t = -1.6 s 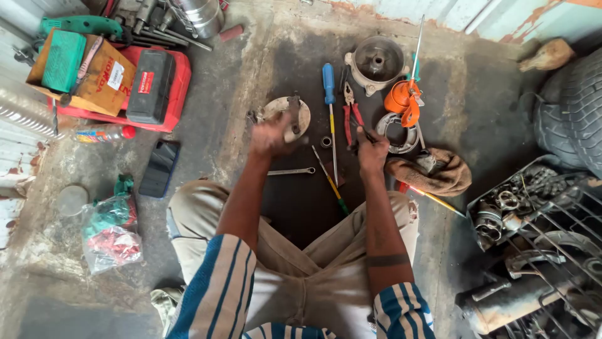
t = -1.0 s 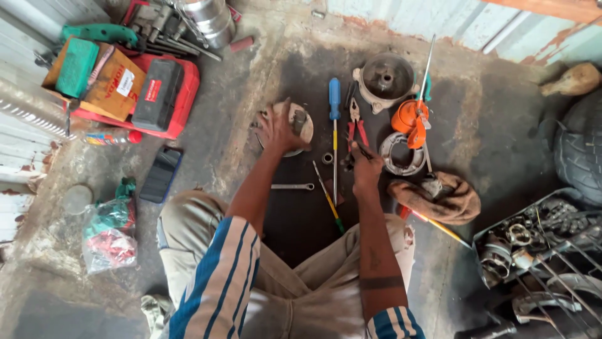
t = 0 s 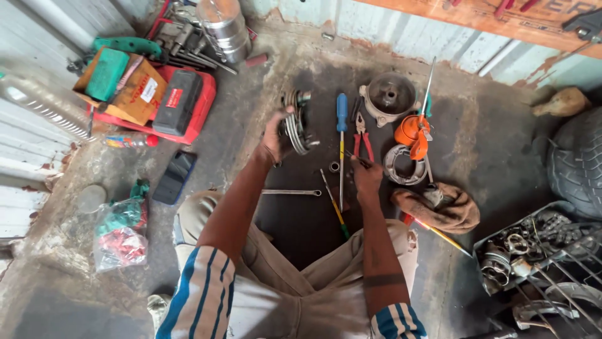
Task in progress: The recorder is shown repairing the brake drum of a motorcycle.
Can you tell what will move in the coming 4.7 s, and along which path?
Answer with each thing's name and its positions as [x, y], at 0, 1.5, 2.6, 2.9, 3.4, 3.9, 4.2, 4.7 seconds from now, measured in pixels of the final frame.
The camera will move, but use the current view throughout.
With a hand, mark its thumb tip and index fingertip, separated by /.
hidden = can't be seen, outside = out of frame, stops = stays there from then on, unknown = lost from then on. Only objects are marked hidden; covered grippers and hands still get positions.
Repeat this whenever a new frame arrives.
round metal brake backing plate: [295, 127] [319, 151] [296, 163] stops
orange oil can: [412, 133] [412, 133] [415, 134] [416, 137] [401, 150] [334, 170] [313, 192] [315, 193]
small metal bushing: [334, 167] [334, 167] [334, 167] [335, 160] [336, 145] [292, 117] [284, 111] [287, 112]
thin dark metal pick tool: [360, 161] hidden [380, 166] [377, 170] hidden hidden hidden hidden
left hand: [288, 110]/[304, 115] [305, 154]/[308, 134] [313, 166]/[320, 153] [338, 173]/[343, 158] [331, 150]/[339, 136] [287, 122]/[286, 116] [275, 115]/[277, 105] [276, 115]/[281, 109]
right hand: [353, 158]/[353, 159] [330, 162]/[332, 156] [412, 149]/[436, 147] [409, 150]/[426, 148] [409, 148]/[402, 151] [368, 171]/[349, 170] [334, 191]/[324, 201] [325, 190]/[319, 200]

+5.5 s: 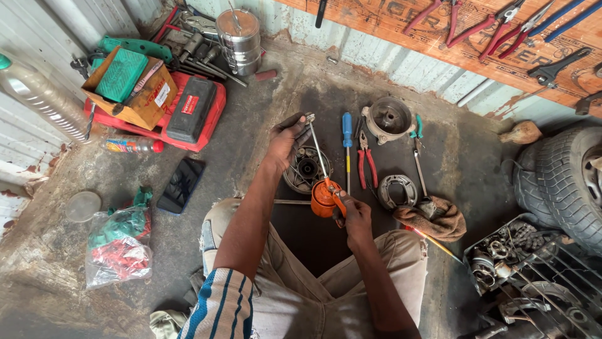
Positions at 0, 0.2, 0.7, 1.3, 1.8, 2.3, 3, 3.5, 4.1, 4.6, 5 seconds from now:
orange oil can: [326, 199] [325, 199] [321, 199] [323, 198] [320, 199] [320, 198] [338, 178] [342, 147] stops
small metal bushing: [309, 118] [309, 118] [310, 117] [311, 117] [310, 116] [310, 115] [310, 116] [316, 119] [318, 120] [323, 123] [327, 122]
left hand: [303, 119]/[305, 115] [304, 119]/[306, 115] [303, 120]/[306, 115] [305, 120]/[306, 114] [304, 119]/[306, 113] [305, 118]/[306, 113] [303, 118]/[307, 114] [309, 121]/[313, 116] [310, 122]/[313, 117] [316, 124]/[318, 121] [318, 125]/[320, 119]
right hand: [343, 192]/[333, 202] [342, 193]/[333, 202] [341, 193]/[331, 206] [339, 193]/[330, 204] [339, 194]/[331, 206] [338, 193]/[328, 202] [364, 177]/[351, 175] [348, 155]/[343, 153] [352, 152]/[349, 154] [329, 155]/[327, 125] [324, 158]/[326, 126]

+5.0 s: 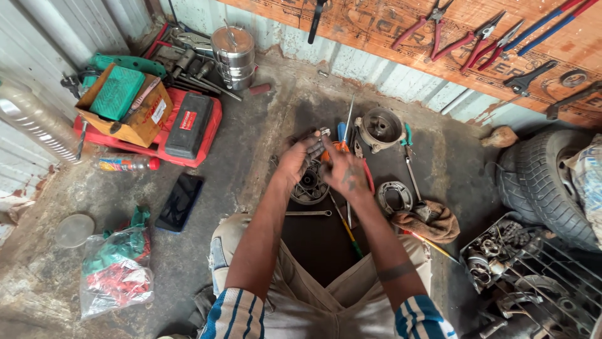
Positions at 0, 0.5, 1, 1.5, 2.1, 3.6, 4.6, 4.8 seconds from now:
small metal bushing: [325, 132] [327, 139] [327, 151] [323, 162] hidden hidden hidden hidden
left hand: [316, 135]/[317, 129] [321, 136]/[320, 135] [324, 146]/[314, 145] [323, 157]/[307, 151] [304, 169]/[293, 157] [301, 176]/[291, 171] [306, 180]/[296, 154] [306, 180]/[296, 152]
right hand: [323, 167]/[323, 136] [337, 171]/[331, 140] [324, 167]/[336, 145] [319, 173]/[325, 158] [309, 185]/[313, 170] [316, 174]/[326, 165] stops

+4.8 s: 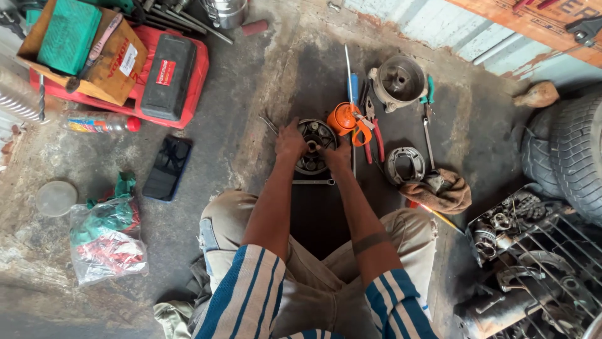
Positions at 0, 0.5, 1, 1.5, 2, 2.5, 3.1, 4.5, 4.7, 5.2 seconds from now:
round metal brake backing plate: [312, 147] [313, 148] [312, 149] [312, 147] [323, 151] [321, 161] [321, 161] [315, 163] [311, 158] [317, 149]
brown rag: [439, 192] [439, 192] [439, 192] [439, 192] [444, 195] [433, 185] [424, 183] [419, 207] stops
green-handled screwdriver: [350, 207] [350, 207] [350, 207] [350, 207] [350, 207] [350, 207] [350, 207] [350, 207] [341, 199] [341, 179]
left hand: [306, 150]/[295, 117] [307, 148]/[294, 119] [299, 136]/[295, 119] [295, 132]/[291, 120] [323, 114]/[309, 93] [414, 187]/[423, 170] [396, 164]/[394, 150] [302, 138]/[277, 143] [302, 144]/[278, 148] [300, 120]/[287, 122]
right hand: [317, 148]/[328, 134] [314, 146]/[334, 134] [307, 160]/[311, 147] [297, 156]/[315, 151] [427, 188]/[448, 178] [422, 180]/[423, 176] [413, 180]/[417, 185] [375, 188]/[409, 178] [340, 205]/[356, 196] [346, 194]/[352, 190]

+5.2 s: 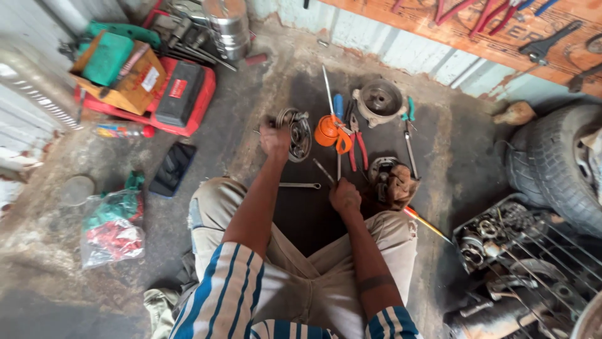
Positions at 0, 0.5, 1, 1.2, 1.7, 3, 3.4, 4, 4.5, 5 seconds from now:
round metal brake backing plate: [295, 135] [305, 122] [308, 124] [307, 123] [310, 124] [306, 137] [293, 127] [254, 98] [259, 102] [264, 104]
orange oil can: [329, 131] [329, 131] [329, 131] [329, 131] [329, 131] [329, 131] [329, 131] [319, 130] [319, 163] [307, 181]
green-handled screwdriver: [329, 177] [339, 155] [367, 198] [365, 198] [374, 192] [370, 182] [367, 213] [276, 196] stops
left hand: [286, 118]/[276, 120] [293, 110]/[294, 110] [305, 120]/[304, 117] [306, 120]/[306, 116] [306, 119]/[306, 114] [303, 124]/[303, 127] [286, 117]/[286, 122] [241, 99]/[248, 100] [251, 100]/[256, 98] [248, 104]/[251, 103]
right hand: [332, 188]/[339, 186] [341, 160]/[342, 147] [334, 174]/[336, 150] [325, 176]/[334, 151] [330, 174]/[335, 156] [335, 156]/[335, 149] [338, 162]/[343, 154] [328, 139]/[348, 137] [343, 155]/[331, 160] [327, 174]/[316, 182]

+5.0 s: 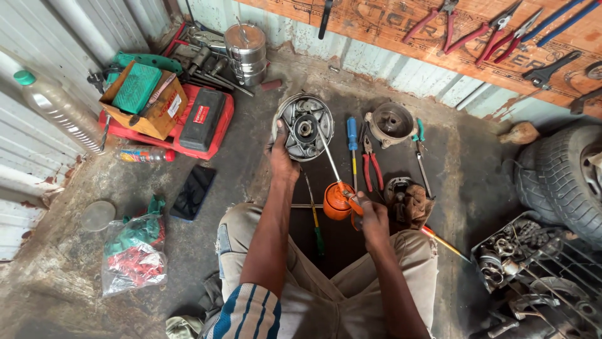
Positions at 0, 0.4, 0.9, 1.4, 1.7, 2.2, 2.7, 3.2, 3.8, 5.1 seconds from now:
round metal brake backing plate: [304, 127] [307, 128] [313, 130] [312, 129] [314, 131] [312, 128] [321, 137] stops
orange oil can: [340, 201] [338, 205] [334, 207] [343, 211] [338, 210] [344, 211] [354, 212] [349, 214] [348, 215] [353, 223]
left hand: [283, 128]/[282, 126] [290, 125]/[286, 127] [294, 125]/[294, 128] [292, 124]/[297, 121] [296, 127]/[299, 124] [291, 122]/[297, 119] [304, 128]/[303, 130] [309, 128]/[309, 129] stops
right hand: [363, 193]/[350, 202] [357, 192]/[347, 209] [358, 193]/[347, 207] [364, 194]/[358, 212] [364, 192]/[356, 210] [370, 195]/[363, 210] [369, 197]/[367, 213] [365, 198]/[361, 216] [364, 198]/[361, 215] [377, 202]/[370, 215]

